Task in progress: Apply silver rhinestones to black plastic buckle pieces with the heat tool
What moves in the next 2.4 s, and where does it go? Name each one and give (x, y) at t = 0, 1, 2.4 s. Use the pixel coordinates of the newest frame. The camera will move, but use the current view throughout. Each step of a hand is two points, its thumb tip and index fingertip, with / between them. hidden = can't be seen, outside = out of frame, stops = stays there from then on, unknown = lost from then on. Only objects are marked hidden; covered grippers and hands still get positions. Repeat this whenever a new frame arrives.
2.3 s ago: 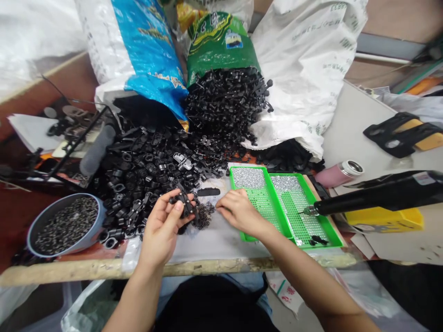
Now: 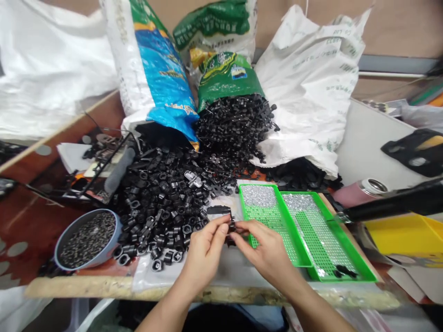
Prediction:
black plastic buckle piece: (230, 229) (235, 206) (244, 236)
left hand: (226, 227)/(233, 219) (233, 215)/(229, 198) (240, 239)/(237, 217)
right hand: (236, 232)/(234, 228) (239, 207)/(234, 209) (244, 232)/(250, 228)

